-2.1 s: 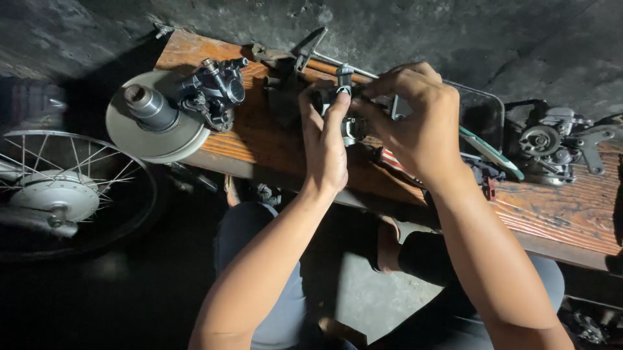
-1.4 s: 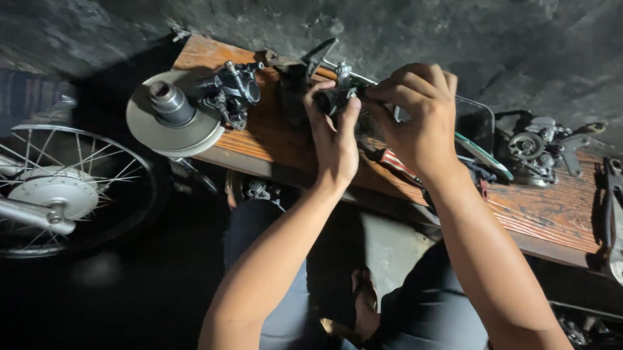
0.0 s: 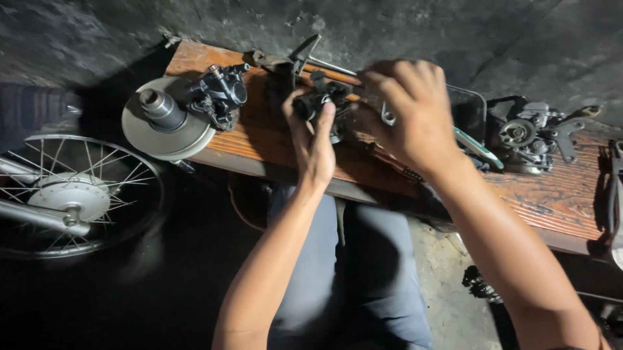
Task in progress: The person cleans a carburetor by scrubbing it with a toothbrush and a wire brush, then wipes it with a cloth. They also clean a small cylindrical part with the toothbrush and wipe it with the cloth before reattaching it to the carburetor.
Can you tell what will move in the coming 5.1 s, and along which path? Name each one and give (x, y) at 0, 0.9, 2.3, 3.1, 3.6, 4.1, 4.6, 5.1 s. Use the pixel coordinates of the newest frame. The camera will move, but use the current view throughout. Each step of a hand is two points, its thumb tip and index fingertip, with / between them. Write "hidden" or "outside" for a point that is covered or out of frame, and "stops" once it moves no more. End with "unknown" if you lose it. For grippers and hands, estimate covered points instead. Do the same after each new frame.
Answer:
silver carburetor: (323, 105) (324, 119) (330, 126) (333, 126) (330, 125) stops
screwdriver with stars-and-stripes handle: (391, 161) (420, 160) (414, 153) stops
left hand: (327, 111)/(311, 90) (358, 134)/(313, 110) (362, 142)/(322, 113) (363, 143)/(326, 110) (361, 141)/(322, 109) stops
right hand: (359, 108)/(363, 76) (431, 174)/(437, 159) (448, 168)/(453, 144) (468, 173)/(481, 141) (459, 176)/(476, 142) (458, 159)/(477, 130) (472, 160)/(461, 133) (470, 164)/(478, 142)

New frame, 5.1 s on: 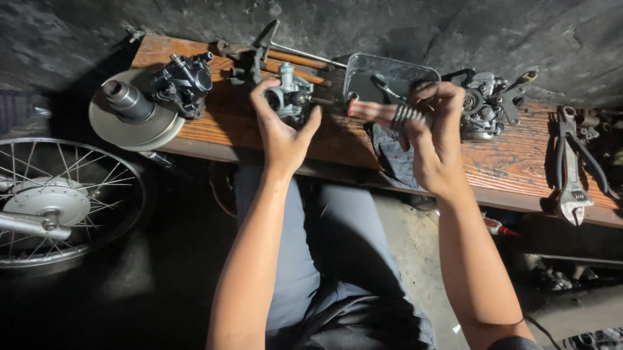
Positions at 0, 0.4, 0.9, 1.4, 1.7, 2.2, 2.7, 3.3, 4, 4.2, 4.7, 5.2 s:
silver carburetor: (289, 98) (290, 98) (292, 96) (294, 98) (294, 100) (293, 98) (299, 99) (320, 104) (352, 112) (351, 115) (339, 113) (330, 109)
screwdriver with stars-and-stripes handle: (369, 111) (372, 111) (374, 106) (373, 108) (376, 109) (376, 106) (389, 112) (427, 122) (462, 130) (462, 134) (447, 131) (450, 132)
left hand: (320, 109)/(279, 82) (321, 111)/(279, 84) (320, 111)/(283, 83) (326, 112)/(284, 85) (325, 114)/(285, 85) (324, 114)/(285, 85) (327, 115)/(289, 82) (350, 125)/(311, 91) (383, 135)/(345, 97) (379, 139)/(343, 100) (370, 133)/(331, 97) (368, 127)/(322, 93)
right hand: (416, 116)/(422, 95) (433, 103)/(417, 91) (424, 111)/(424, 87) (425, 114)/(426, 94) (415, 126)/(415, 106) (420, 115)/(422, 97) (431, 128)/(431, 104) (455, 135)/(452, 114) (480, 144)/(480, 124) (464, 148)/(472, 128) (446, 147)/(450, 129) (464, 147)/(457, 132)

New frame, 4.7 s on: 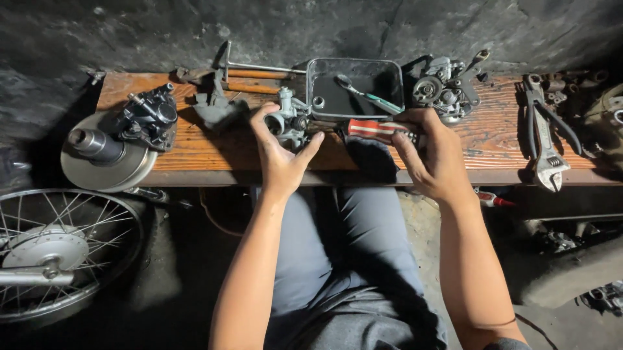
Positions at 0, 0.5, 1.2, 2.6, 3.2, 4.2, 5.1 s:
silver carburetor: (289, 121) (277, 119) (285, 125) (303, 144) (303, 145) (286, 134) (287, 133)
screwdriver with stars-and-stripes handle: (366, 128) (368, 129) (332, 135) stops
left hand: (324, 134)/(279, 107) (318, 130)/(266, 105) (320, 140)/(270, 114) (327, 150)/(301, 115) (333, 156)/(302, 117) (328, 153)/(279, 100) (326, 143)/(274, 101)
right hand: (394, 137)/(397, 118) (410, 134)/(404, 120) (357, 157)/(357, 146) (309, 167)/(317, 123) (312, 168)/(317, 120) (304, 174)/(314, 118) (306, 164)/(311, 122)

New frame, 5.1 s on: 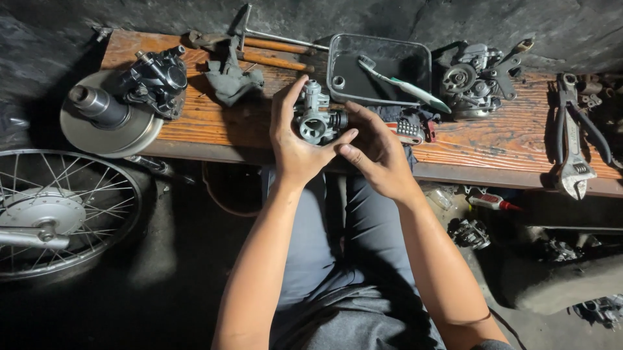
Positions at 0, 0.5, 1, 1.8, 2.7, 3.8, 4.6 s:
silver carburetor: (318, 116) (318, 117) (330, 130) (309, 119) (331, 145) (358, 162) (360, 169)
left hand: (358, 130)/(310, 79) (357, 132)/(310, 80) (363, 145)/(332, 105) (340, 148)/(310, 72) (366, 178)/(344, 116) (377, 162)/(383, 130) (389, 171)/(356, 116)
right hand: (336, 151)/(345, 105) (337, 152)/(347, 105) (339, 164)/(357, 106) (330, 160)/(357, 101) (340, 168)/(350, 117) (360, 186)/(352, 122) (369, 200)/(388, 118)

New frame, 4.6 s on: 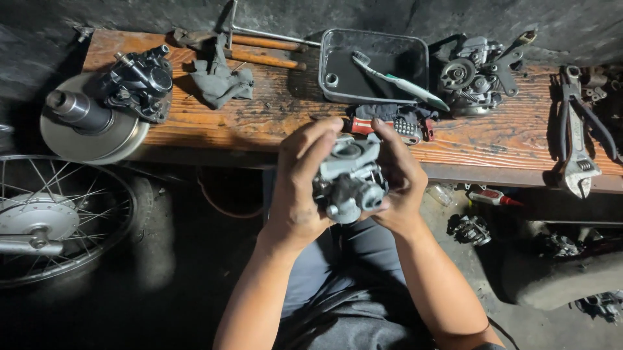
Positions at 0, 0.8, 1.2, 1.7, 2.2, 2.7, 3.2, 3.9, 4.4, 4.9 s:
silver carburetor: (348, 179) (327, 178) (320, 158) (333, 177) (329, 197) (355, 223) (367, 227) (370, 224) (367, 219) (362, 213)
left hand: (377, 182)/(339, 129) (372, 210)/(294, 124) (261, 139)/(326, 133) (288, 140)/(347, 157) (313, 226)/(310, 141) (393, 287)/(382, 193) (398, 274)/(399, 203) (403, 254)/(402, 201) (401, 246)/(399, 196) (395, 244)/(387, 184)
right hand: (358, 210)/(378, 123) (338, 218)/(371, 134) (363, 161)/(355, 126) (366, 158)/(365, 133) (374, 214)/(389, 185) (391, 208)/(384, 187) (384, 208)/(382, 184) (387, 172)/(382, 191) (371, 183)/(365, 181) (377, 173)/(365, 173)

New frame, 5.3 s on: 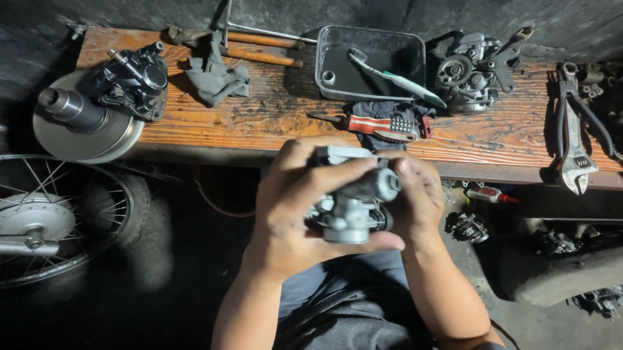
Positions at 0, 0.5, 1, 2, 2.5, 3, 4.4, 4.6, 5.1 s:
silver carburetor: (350, 196) (327, 171) (331, 170) (323, 164) (327, 170) (336, 176) (332, 174) (333, 166) (335, 167)
left hand: (400, 244)/(369, 158) (292, 162)/(333, 126) (287, 149)/(341, 130) (272, 131)/(338, 133) (287, 146)/(327, 131) (295, 149)/(343, 137) (358, 204)/(306, 148) (357, 191)/(307, 141) (356, 193)/(309, 143)
right hand: (403, 167)/(379, 159) (383, 173)/(380, 148) (381, 164)/(380, 145) (338, 199)/(361, 156) (369, 173)/(365, 151) (382, 168)/(378, 150) (362, 219)/(361, 152) (361, 213)/(360, 144) (357, 209)/(360, 135)

